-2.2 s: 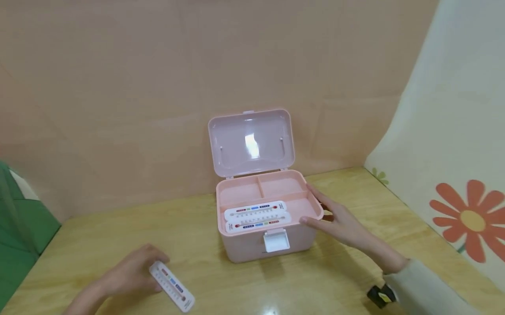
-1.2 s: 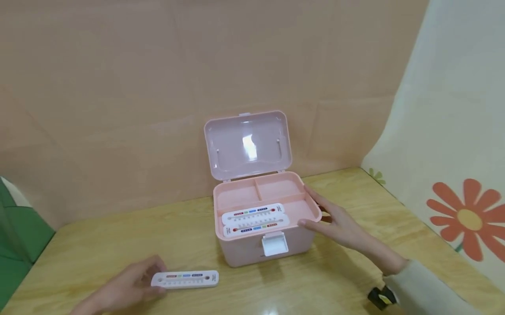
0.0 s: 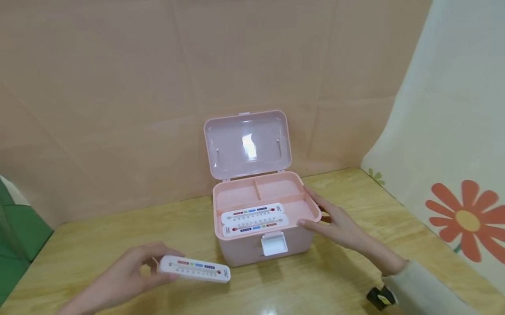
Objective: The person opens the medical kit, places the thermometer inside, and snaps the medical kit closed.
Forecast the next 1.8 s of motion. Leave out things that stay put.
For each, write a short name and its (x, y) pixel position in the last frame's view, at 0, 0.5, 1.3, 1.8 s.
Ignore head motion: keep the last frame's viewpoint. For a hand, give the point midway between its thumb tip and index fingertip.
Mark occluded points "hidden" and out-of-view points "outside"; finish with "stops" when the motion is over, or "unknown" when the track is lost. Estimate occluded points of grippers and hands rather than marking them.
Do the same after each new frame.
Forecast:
white thermometer: (195, 269) (198, 254) (232, 218) (238, 209)
left hand: (189, 269) (186, 251) (220, 222) (226, 214)

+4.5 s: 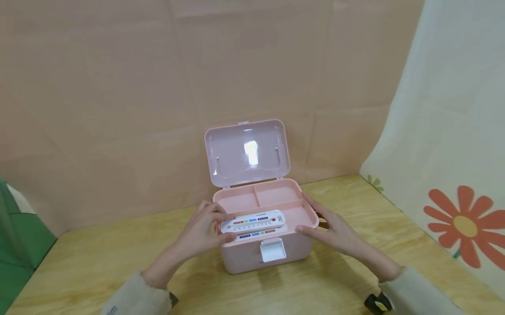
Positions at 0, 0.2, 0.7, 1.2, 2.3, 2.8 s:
left hand: (244, 227) (245, 227) (245, 227) (244, 223) (219, 192) (221, 184)
right hand: (310, 209) (310, 209) (310, 209) (310, 209) (308, 195) (307, 172)

